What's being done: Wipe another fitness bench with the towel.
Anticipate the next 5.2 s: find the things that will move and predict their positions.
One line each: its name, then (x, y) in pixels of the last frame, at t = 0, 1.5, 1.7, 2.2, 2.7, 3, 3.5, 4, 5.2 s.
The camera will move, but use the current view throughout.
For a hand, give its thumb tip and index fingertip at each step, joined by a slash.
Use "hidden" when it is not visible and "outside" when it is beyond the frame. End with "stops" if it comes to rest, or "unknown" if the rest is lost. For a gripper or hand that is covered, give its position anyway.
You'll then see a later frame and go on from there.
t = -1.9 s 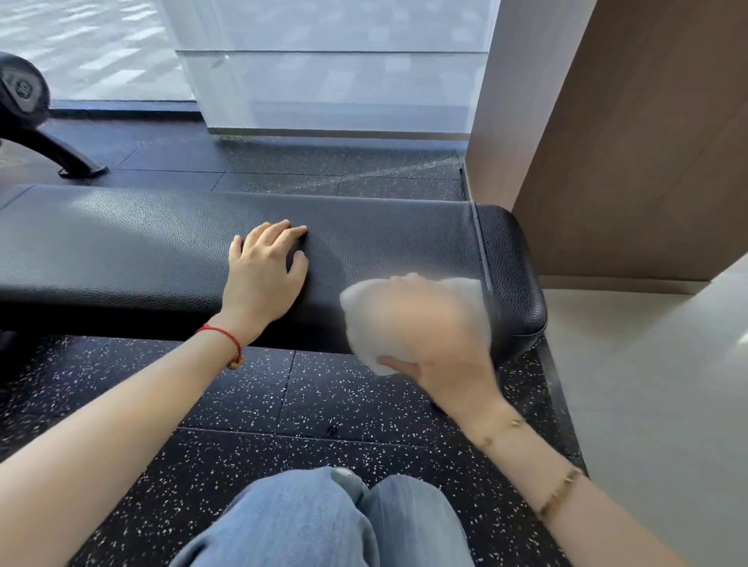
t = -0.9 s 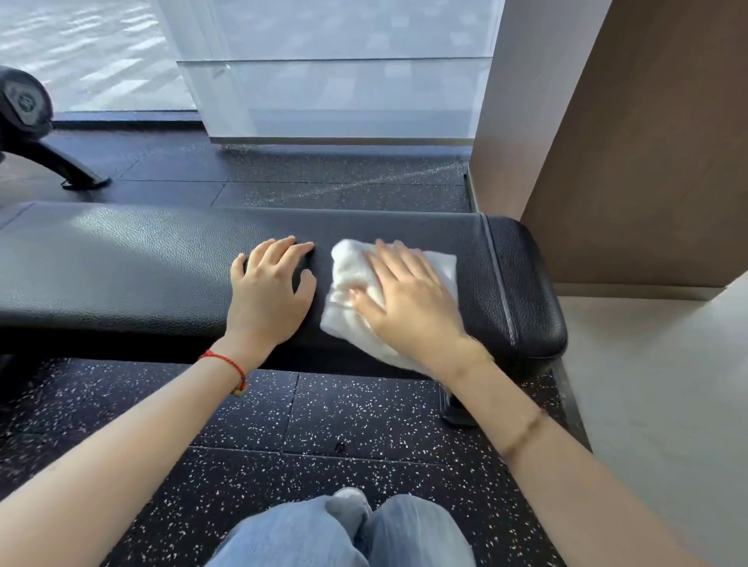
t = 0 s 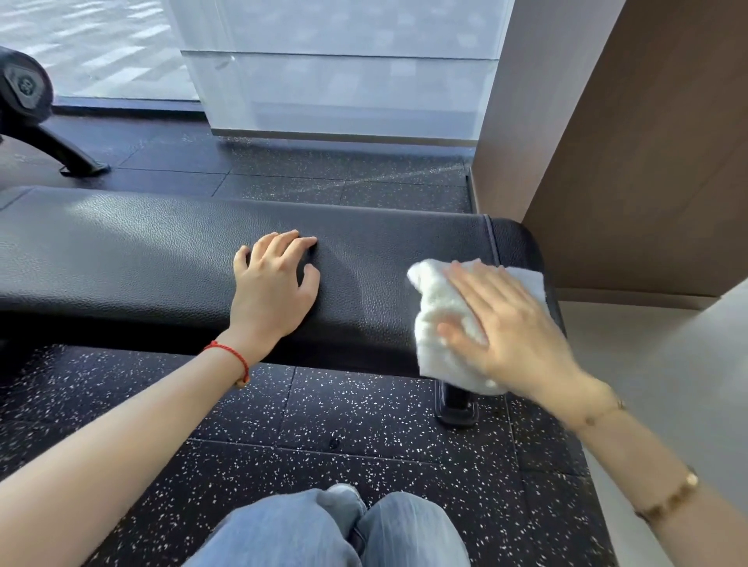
white towel: (473, 318) (442, 254) (413, 304) (388, 267) (388, 329) (459, 338) (398, 317) (430, 247) outside
left hand: (308, 266)/(310, 241) (308, 266)/(311, 242) (307, 265)/(309, 242) (308, 266)/(310, 242) (307, 266)/(310, 241) (308, 265)/(309, 240) (306, 267)/(309, 241) (309, 266)/(310, 242) outside
right hand: (440, 328)/(451, 269) (415, 229)/(436, 206) (383, 292)/(391, 246) (354, 258)/(364, 219) (356, 370)/(368, 292) (427, 369)/(445, 302) (368, 307)/(382, 258) (398, 225)/(420, 200) outside

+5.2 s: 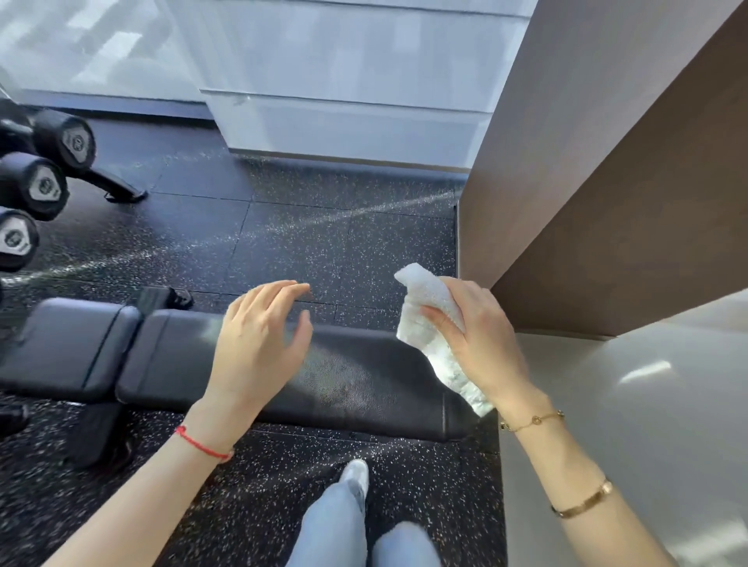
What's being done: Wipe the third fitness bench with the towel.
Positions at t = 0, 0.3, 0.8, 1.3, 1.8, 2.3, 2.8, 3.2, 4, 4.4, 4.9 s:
white towel: (435, 333) (531, 272) (658, 192) (520, 128) (265, 28) (156, 69) (247, 195) (329, 309) (374, 337) (380, 340) (366, 337)
left hand: (299, 317)/(301, 291) (334, 252)/(332, 219) (487, 196)/(472, 165) (402, 174)/(384, 149) (174, 48)/(153, 44) (111, 127)/(80, 134) (325, 251)/(318, 270) (402, 323)/(401, 340) (422, 358)/(416, 373) stops
right hand: (424, 307)/(429, 285) (521, 235)/(517, 217) (649, 158)/(622, 148) (504, 102)/(488, 99) (243, 9)/(232, 13) (137, 64)/(113, 80) (247, 197)/(232, 221) (336, 310)/(333, 327) (384, 334)/(382, 347) (393, 339)/(389, 349) (377, 337)/(375, 346)

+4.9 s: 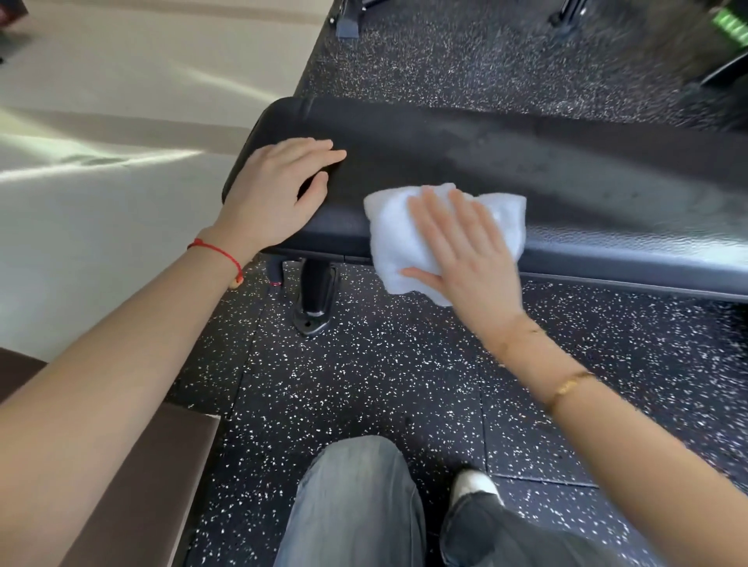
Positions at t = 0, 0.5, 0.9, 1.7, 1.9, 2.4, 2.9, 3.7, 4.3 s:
white towel: (439, 238) (533, 248) (523, 250) (684, 265) (637, 257) (650, 255) (667, 260) outside (741, 269)
left hand: (318, 172)/(336, 153) (382, 186)/(387, 167) (433, 191)/(445, 172) (496, 197)/(483, 176) (514, 198)/(492, 179) (517, 196)/(494, 174) (601, 207)/(585, 186) (605, 205)/(591, 185) (612, 207)/(592, 187)
right hand: (409, 261)/(425, 194) (488, 268)/(528, 203) (493, 272)/(522, 203) (623, 283)/(684, 218) (580, 281)/(628, 211) (597, 276)/(645, 210) (613, 278)/(664, 215) (698, 283)/outside (668, 287)/(733, 227)

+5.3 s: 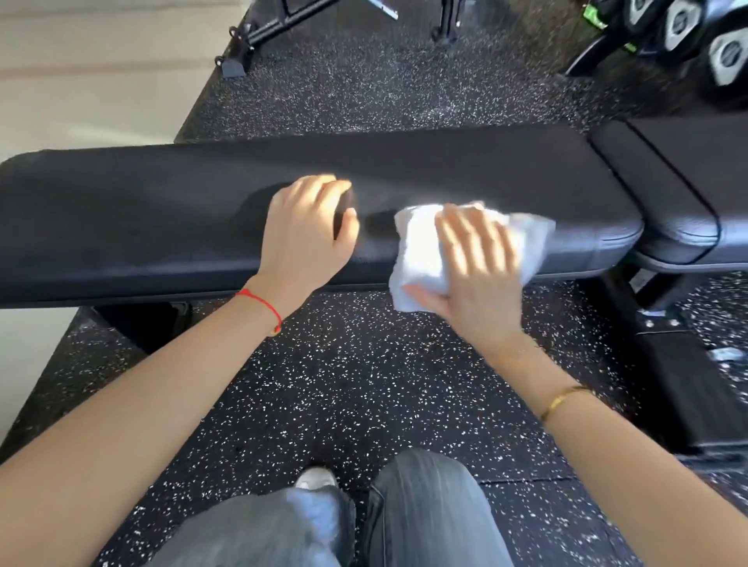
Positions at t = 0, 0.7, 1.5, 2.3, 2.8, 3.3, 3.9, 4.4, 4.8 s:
white towel: (463, 253) (510, 250) (641, 202) (716, 243) (722, 240) (737, 236) outside outside hidden
left hand: (344, 209)/(340, 185) (377, 206)/(374, 184) (502, 175)/(503, 159) (615, 198)/(590, 178) (608, 198)/(589, 176) (606, 198)/(587, 178) (634, 211)/(624, 195) outside/(741, 110) unknown
right hand: (409, 272)/(450, 210) (454, 262)/(487, 207) (599, 187)/(617, 158) (666, 254)/(692, 195) (678, 255)/(708, 194) (696, 251)/(731, 193) outside outside unknown

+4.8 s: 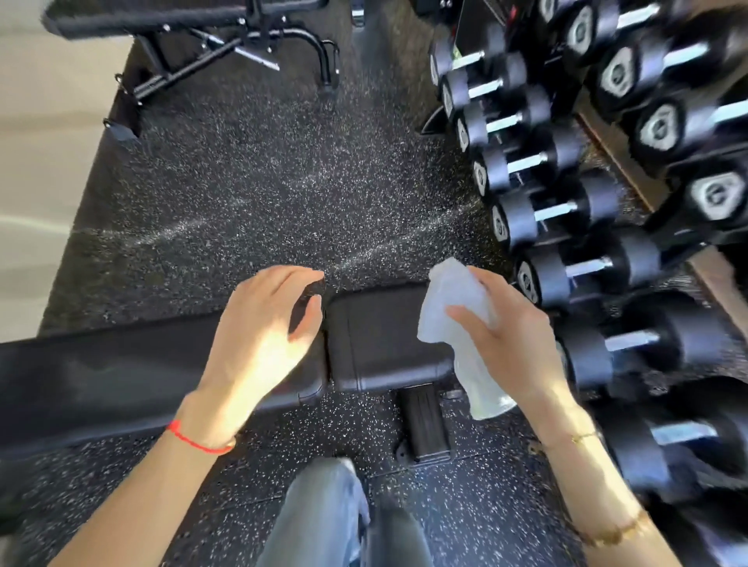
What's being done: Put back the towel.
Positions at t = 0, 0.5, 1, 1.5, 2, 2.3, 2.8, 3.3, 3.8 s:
white towel: (465, 330) (657, 200) outside outside outside outside outside outside outside
left hand: (310, 299)/(313, 280) (267, 78)/(291, 61) (508, 23)/(503, 10) outside outside outside outside outside outside
right hand: (456, 306)/(470, 269) (644, 119)/(671, 77) outside outside outside outside outside outside outside

